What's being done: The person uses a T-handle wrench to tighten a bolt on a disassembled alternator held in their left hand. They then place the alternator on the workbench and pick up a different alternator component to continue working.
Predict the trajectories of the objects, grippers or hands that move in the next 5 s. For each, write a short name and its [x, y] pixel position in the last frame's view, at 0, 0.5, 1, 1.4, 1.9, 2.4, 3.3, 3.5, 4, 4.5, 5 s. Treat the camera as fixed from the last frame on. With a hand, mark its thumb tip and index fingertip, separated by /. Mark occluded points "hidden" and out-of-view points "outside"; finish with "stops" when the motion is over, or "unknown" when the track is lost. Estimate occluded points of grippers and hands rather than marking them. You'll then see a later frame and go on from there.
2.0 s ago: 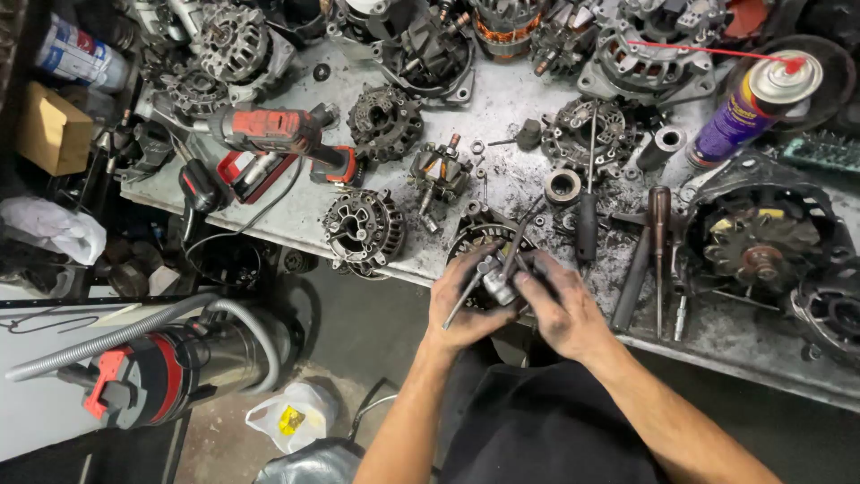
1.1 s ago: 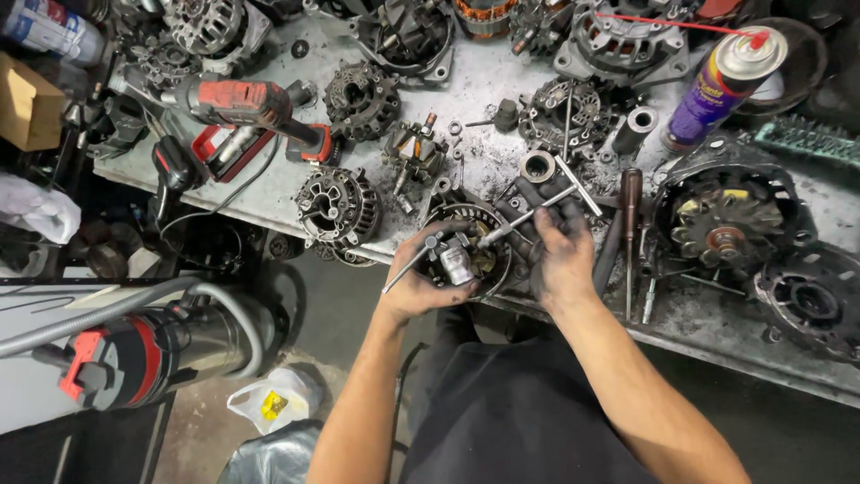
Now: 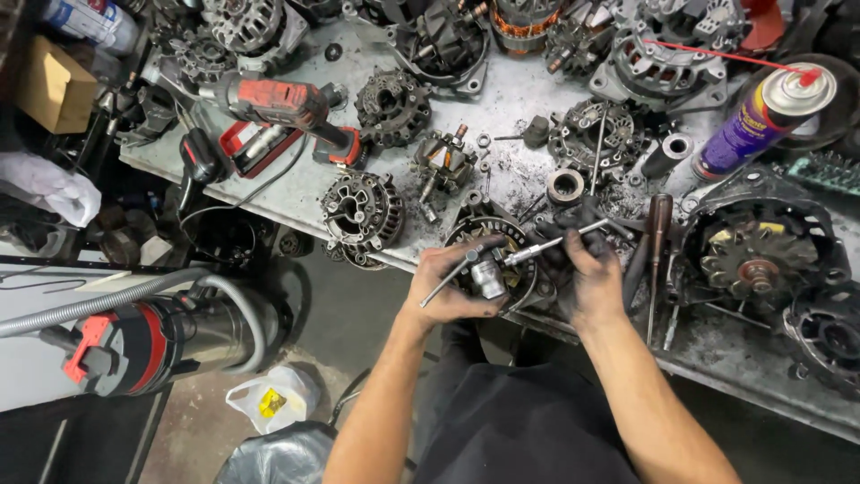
silver T-handle wrench: [558, 242] [552, 231] [553, 215] [527, 208] [536, 184] [551, 228] [559, 236] [564, 239] [561, 250] [563, 238] [553, 233]
open alternator housing with rotor: [492, 262] [485, 262] [486, 261] [480, 263] [484, 256] [483, 257] [480, 258] [482, 257] [481, 259] stops
right hand: [570, 228]/[570, 223] [548, 229]/[561, 229] [523, 213]/[550, 218] [528, 222]/[529, 220] [540, 214]/[563, 173] [552, 219]/[564, 202] [552, 215]/[596, 209] [567, 230]/[614, 211] [604, 233]/[610, 235] [609, 242]/[610, 232] [558, 231]/[560, 219]

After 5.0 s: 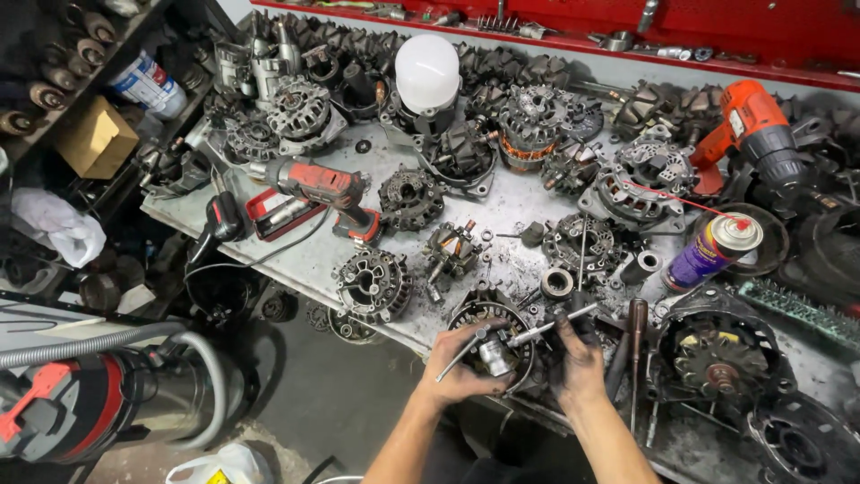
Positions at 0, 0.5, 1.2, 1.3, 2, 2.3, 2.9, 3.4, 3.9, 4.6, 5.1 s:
silver T-handle wrench: [555, 323] [559, 330] [557, 325] [560, 324] [550, 313] [548, 308] [551, 315] [554, 318] [559, 318] [571, 337] [575, 326]
open alternator housing with rotor: [490, 339] [490, 343] [496, 339] [496, 337] [492, 343] [491, 343] [499, 347] [501, 344] [500, 345] [509, 355] [506, 358]
left hand: [503, 387]/[505, 323] [502, 384]/[504, 321] [514, 380]/[505, 326] [507, 383]/[509, 322] [499, 385]/[500, 325] [502, 386]/[502, 327] [516, 388]/[509, 331] [517, 385]/[509, 330] [514, 388]/[512, 331] [511, 397]/[519, 341] [507, 400]/[515, 342]
right hand: [560, 321]/[560, 311] [554, 325]/[556, 317] [550, 325]/[560, 317] [558, 328]/[564, 314] [531, 316]/[564, 319] [548, 301]/[532, 287] [538, 321]/[551, 319] [531, 320]/[547, 316] [535, 308]/[545, 312] [599, 310]/[584, 304] [658, 304]/[622, 286]

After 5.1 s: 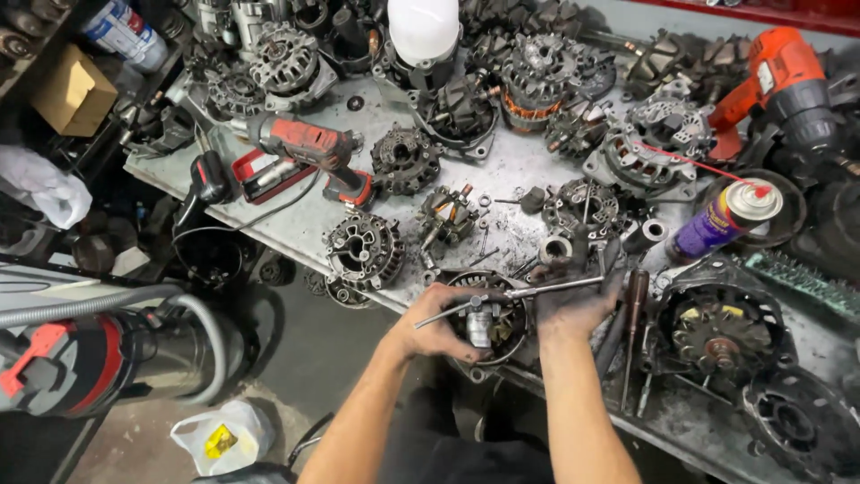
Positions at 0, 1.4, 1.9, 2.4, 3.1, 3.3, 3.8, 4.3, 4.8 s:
silver T-handle wrench: [559, 286] [548, 348] [552, 338] [556, 341] [557, 319] [551, 336] [563, 317] [559, 311] [561, 303]
open alternator housing with rotor: [484, 317] [468, 336] [464, 335] [464, 341] [463, 341] [463, 344] stops
left hand: [483, 359]/[494, 302] [454, 352]/[492, 298] [455, 352]/[491, 312] [467, 361]/[483, 319] [469, 365]/[484, 323] [471, 364]/[485, 319] [473, 365]/[490, 318] [476, 368]/[490, 318] [478, 374]/[493, 322]
right hand: [646, 263]/[610, 245] [580, 405]/[592, 362] [596, 375]/[612, 344] [599, 359]/[604, 353] [579, 321]/[584, 329] [569, 322]/[577, 311] [575, 313]/[582, 307] [562, 301]/[566, 300] [561, 303]/[587, 304]

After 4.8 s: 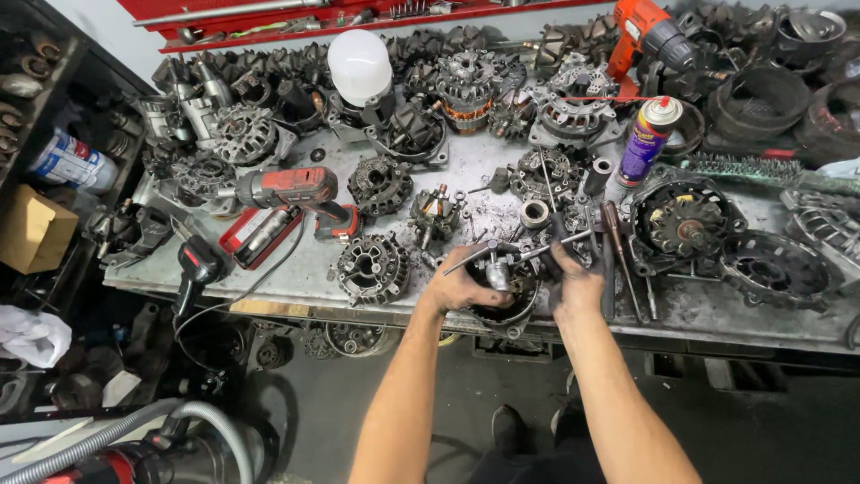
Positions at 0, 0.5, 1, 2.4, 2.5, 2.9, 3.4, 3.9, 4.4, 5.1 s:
silver T-handle wrench: [558, 243] [562, 245] [572, 254] [561, 253] stops
right hand: [558, 241]/[578, 238] [596, 235]/[613, 218] [606, 256]/[596, 241] [596, 269]/[587, 245] [601, 261]/[592, 252] [597, 242]/[600, 233] [614, 267]/[591, 236] [603, 267]/[598, 236] [587, 268]/[575, 251] [600, 229]/[591, 250]

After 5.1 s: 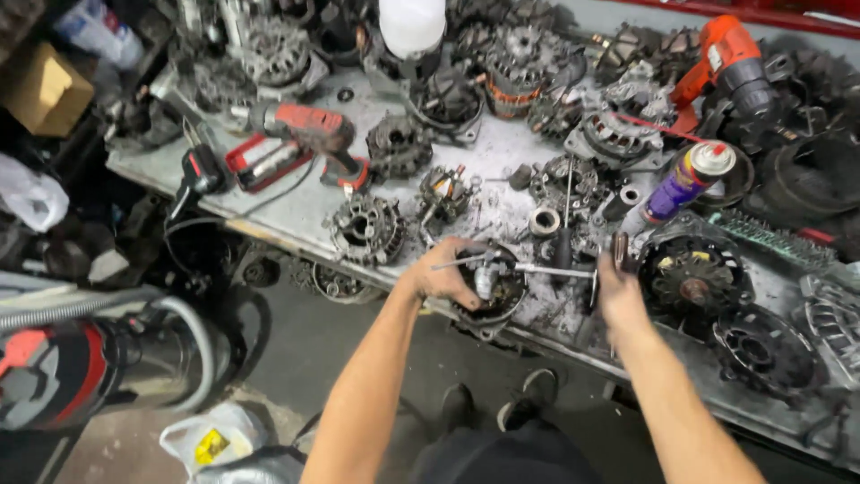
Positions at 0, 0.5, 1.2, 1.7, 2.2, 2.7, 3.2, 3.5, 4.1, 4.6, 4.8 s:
silver T-handle wrench: [559, 272] [562, 266] [546, 274] [552, 274] [552, 274] [560, 299] [549, 300] [549, 303] [558, 302] [553, 310] [552, 314]
left hand: [482, 308]/[495, 268] [487, 312]/[499, 259] [506, 309]/[497, 266] [508, 306]/[495, 268] [511, 303]/[498, 268] [501, 305]/[496, 266] stops
right hand: [604, 255]/[590, 273] [588, 285]/[588, 251] [584, 276]/[584, 268] [569, 284]/[587, 279] [574, 265]/[572, 267] [583, 315]/[587, 289] [582, 308]/[567, 296] [583, 312]/[562, 298] [617, 300]/[590, 298] [599, 315]/[606, 306] [607, 365]/[596, 318]

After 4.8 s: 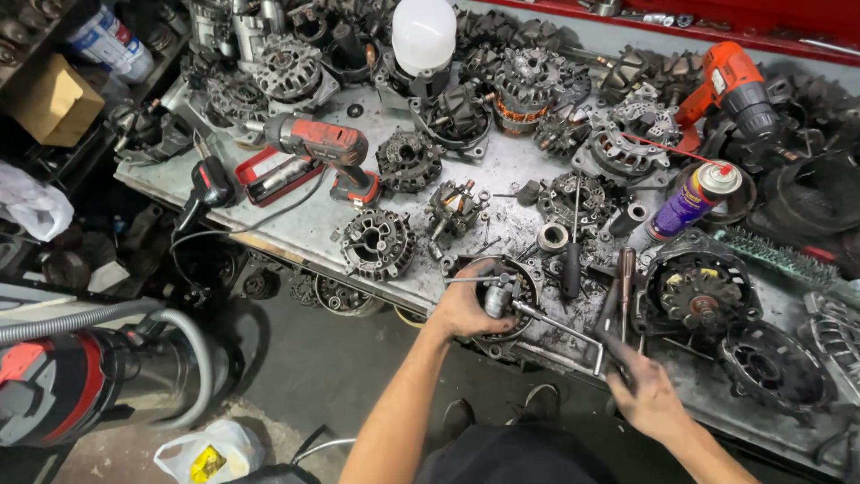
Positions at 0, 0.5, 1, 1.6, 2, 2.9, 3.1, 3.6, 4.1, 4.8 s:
silver T-handle wrench: [560, 327] [561, 324] [585, 310] [548, 322] stops
silver bearing puller with sliding bar: [497, 297] [497, 295] [498, 300] [508, 283] [498, 284] [499, 289] stops
left hand: [509, 320]/[506, 275] [509, 321]/[498, 262] [503, 334]/[496, 256] [495, 291]/[495, 263] [503, 293]/[492, 268] [500, 286]/[496, 263] [501, 295]/[498, 261] [499, 301]/[495, 263] [497, 300]/[500, 256] [509, 296]/[510, 258]
right hand: [614, 379]/[603, 332] [606, 329]/[596, 354] [601, 341]/[609, 352] [519, 329]/[522, 287] [485, 269]/[493, 265] [486, 309]/[501, 298] [470, 224]/[480, 224] [524, 279]/[512, 232] [538, 322]/[514, 286] [466, 275]/[474, 259]

